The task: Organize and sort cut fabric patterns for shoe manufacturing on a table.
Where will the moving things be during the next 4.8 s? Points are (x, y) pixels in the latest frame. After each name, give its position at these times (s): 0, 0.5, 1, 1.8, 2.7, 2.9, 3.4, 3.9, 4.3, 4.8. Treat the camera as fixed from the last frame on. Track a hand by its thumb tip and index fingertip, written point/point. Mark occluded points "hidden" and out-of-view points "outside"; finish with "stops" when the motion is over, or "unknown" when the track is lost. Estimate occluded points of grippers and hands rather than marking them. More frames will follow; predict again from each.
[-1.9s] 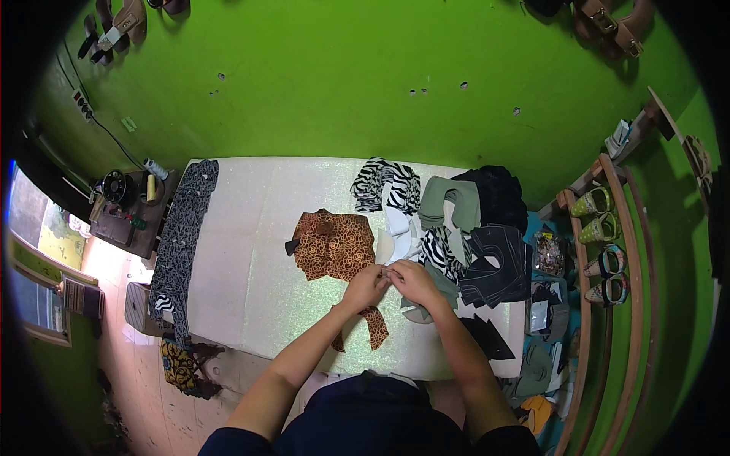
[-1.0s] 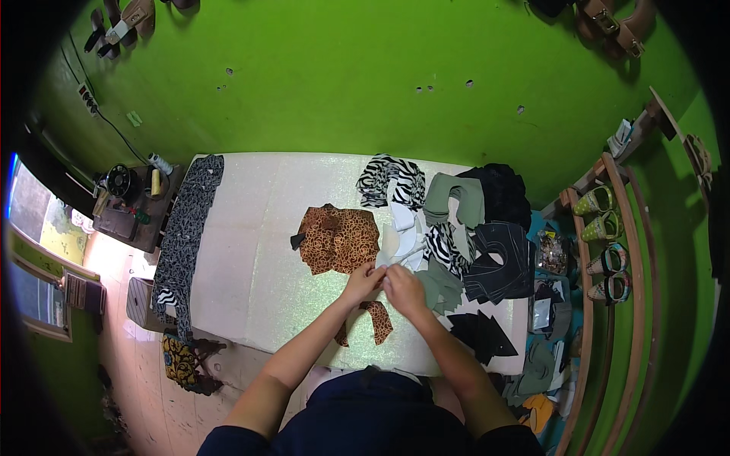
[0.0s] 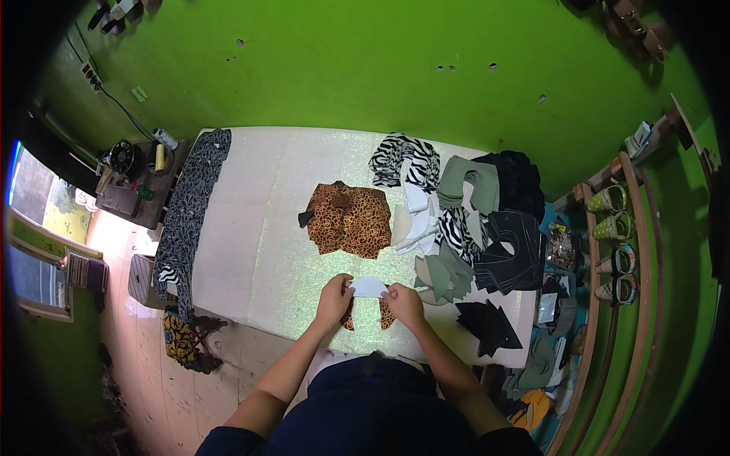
white half-moon fabric piece: (368, 287) (367, 289) (367, 289) (335, 270) (239, 163) (247, 151) (258, 134) stops
U-shaped leopard-print fabric piece: (387, 312) (385, 315) (385, 315) (357, 295) (252, 181) (259, 166) (270, 148) (267, 148) (266, 147) (272, 135)
left hand: (353, 290)/(350, 279) (354, 292)/(351, 280) (350, 296)/(342, 280) (319, 277)/(301, 258) (231, 171)/(231, 168) (240, 158)/(239, 154) (252, 143)/(250, 137) (251, 145)/(253, 139) (249, 146)/(254, 139) (259, 152)/(263, 139)
right hand: (382, 294)/(388, 292) (380, 299)/(390, 298) (383, 297)/(393, 288) (358, 282)/(366, 270) (263, 172)/(267, 170) (272, 158)/(276, 156) (280, 142)/(284, 139) (277, 145)/(276, 141) (274, 148)/(273, 141) (262, 152)/(270, 140)

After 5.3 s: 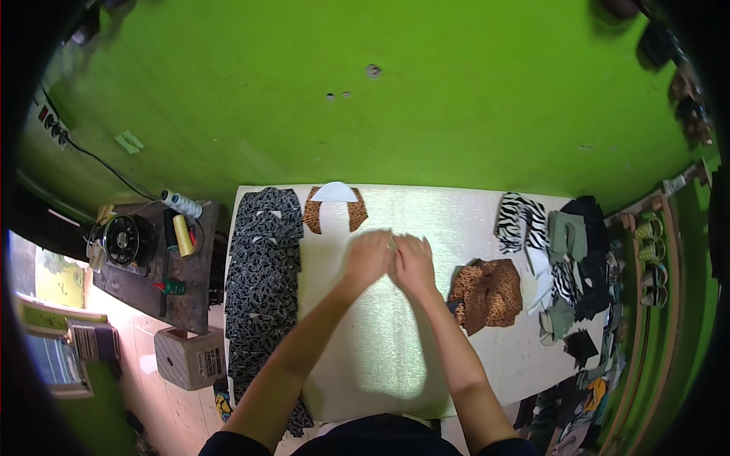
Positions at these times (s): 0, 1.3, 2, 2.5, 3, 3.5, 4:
U-shaped leopard-print fabric piece: hidden (526, 352) (491, 340) (502, 359) stops
white half-moon fabric piece: hidden hidden hidden hidden (520, 310) (489, 343) (484, 341)
left hand: (389, 249)/(388, 233) (494, 343)/(490, 338) (488, 362)/(486, 343) (509, 334)/(506, 317) (519, 332)/(517, 316) (484, 352)/(481, 351) (473, 349)/(464, 351)
right hand: (397, 252)/(395, 237) (522, 336)/(517, 330) (492, 357)/(493, 341) (518, 285)/(527, 278) (512, 311)/(522, 292) (497, 345)/(496, 341) (493, 341)/(498, 338)

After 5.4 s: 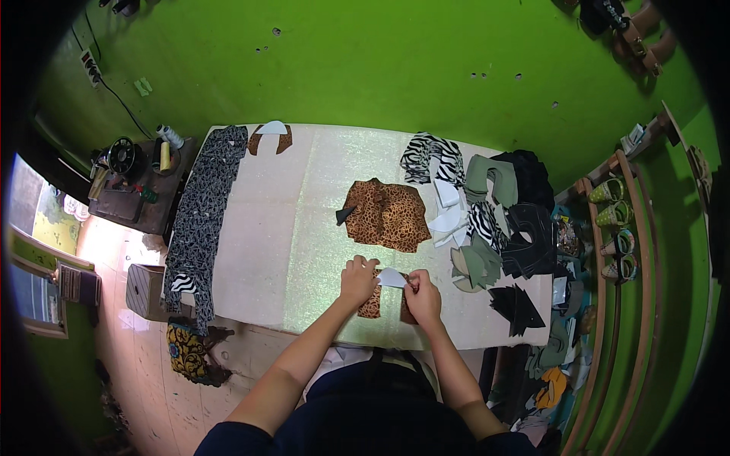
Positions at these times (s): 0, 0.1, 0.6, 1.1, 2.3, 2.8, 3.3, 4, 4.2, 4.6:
U-shaped leopard-print fabric piece: (407, 306) (382, 299) (355, 270) (281, 211) (285, 162) (277, 159) (287, 143) (280, 154) stops
white half-moon fabric piece: (391, 278) (388, 277) (325, 247) (260, 189) (273, 139) stops
left hand: (377, 280)/(373, 260) (381, 287)/(383, 268) (319, 253)/(320, 246) (253, 199)/(253, 195) (265, 148)/(264, 146) (260, 147)/(260, 140) (272, 170)/(273, 157) (365, 213)/(366, 203) (375, 212)/(376, 197) (369, 211)/(368, 205)
right hand: (407, 285)/(413, 279) (404, 285)/(408, 274) (351, 258)/(356, 239) (287, 202)/(292, 185) (294, 151)/(300, 142) (286, 153)/(290, 144) (278, 175)/(280, 160) (397, 210)/(397, 194) (392, 204)/(388, 194) (397, 209)/(395, 201)

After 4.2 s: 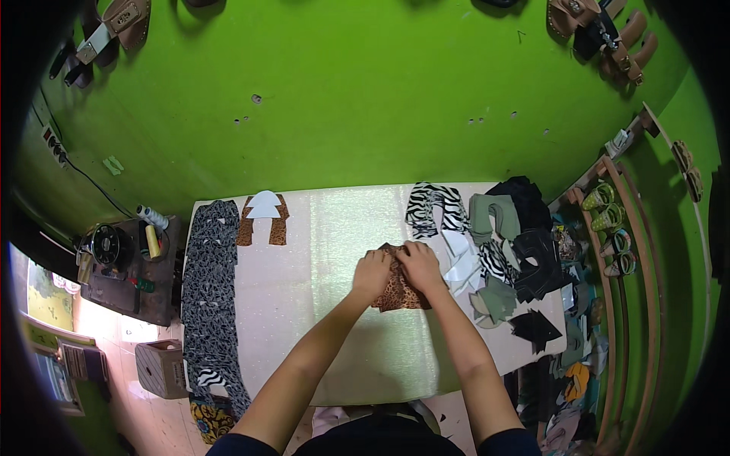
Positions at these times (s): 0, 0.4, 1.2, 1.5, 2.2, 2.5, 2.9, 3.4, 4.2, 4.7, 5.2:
U-shaped leopard-print fabric piece: (397, 269) (402, 279) (431, 335) stops
white half-moon fabric piece: hidden hidden hidden hidden (458, 271) (448, 309) (421, 324) (413, 320) stops
left hand: (388, 273)/(387, 257) (385, 276)/(383, 270) (394, 322)/(390, 318) (406, 325)/(401, 318) (449, 298)/(447, 294) (447, 310)/(445, 290) (413, 329)/(410, 325) (394, 329)/(390, 324) (394, 327)/(391, 320) (394, 330)/(386, 317) (395, 332)/(383, 323)
right hand: (405, 263)/(399, 253) (412, 269)/(410, 261) (436, 327)/(437, 321) (443, 326)/(442, 317) (455, 271)/(463, 265) (453, 302)/(450, 298) (434, 326)/(432, 322) (426, 321)/(429, 318) (424, 323)/(431, 317) (430, 323)/(443, 312) (431, 321)/(437, 318)

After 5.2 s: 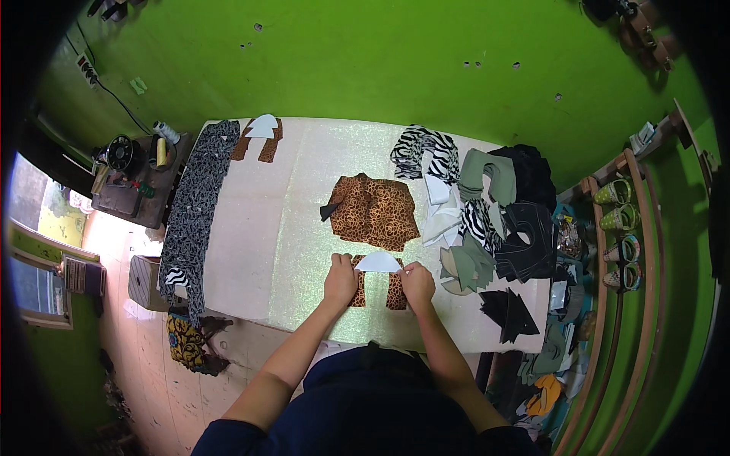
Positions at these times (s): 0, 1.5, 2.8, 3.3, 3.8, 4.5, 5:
U-shaped leopard-print fabric piece: (396, 288) (321, 263) (269, 167) (266, 165) (278, 148) (265, 159) (265, 159)
white half-moon fabric piece: (378, 262) (300, 239) (259, 143) stops
left hand: (357, 271)/(348, 258) (284, 248)/(268, 239) (254, 152)/(251, 146) (251, 154)/(248, 146) (263, 167)/(264, 153) (311, 212)/(313, 205) (358, 191)/(357, 186)
right hand: (399, 271)/(407, 271) (331, 250)/(343, 247) (284, 157)/(280, 152) (278, 157)/(276, 149) (266, 169)/(273, 154) (339, 212)/(343, 198) (373, 194)/(377, 186)

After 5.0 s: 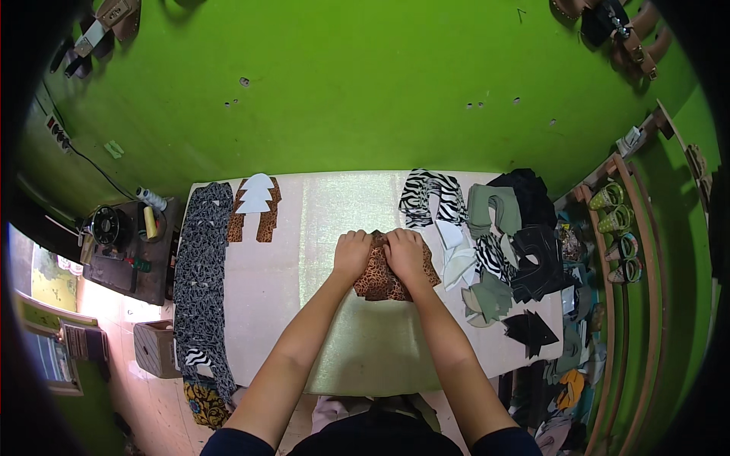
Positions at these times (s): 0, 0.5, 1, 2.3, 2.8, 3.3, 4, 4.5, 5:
U-shaped leopard-print fabric piece: (379, 251) (405, 271) (421, 334) (414, 324) (423, 341) stops
white half-moon fabric piece: hidden hidden hidden hidden (455, 271) (446, 277) (408, 309) (399, 319) (398, 318)
left hand: (370, 246)/(368, 240) (372, 260)/(371, 253) (380, 324)/(383, 316) (396, 353)/(392, 334) (424, 309)/(423, 299) (444, 297)/(440, 292) (407, 316)/(410, 312) (382, 327)/(380, 326) (380, 325)/(378, 322)
right hand: (386, 246)/(388, 238) (418, 260)/(415, 252) (427, 315)/(422, 309) (412, 347)/(403, 348) (463, 268)/(463, 257) (455, 273)/(459, 269) (426, 310)/(426, 291) (415, 321)/(417, 315) (416, 322)/(417, 316)

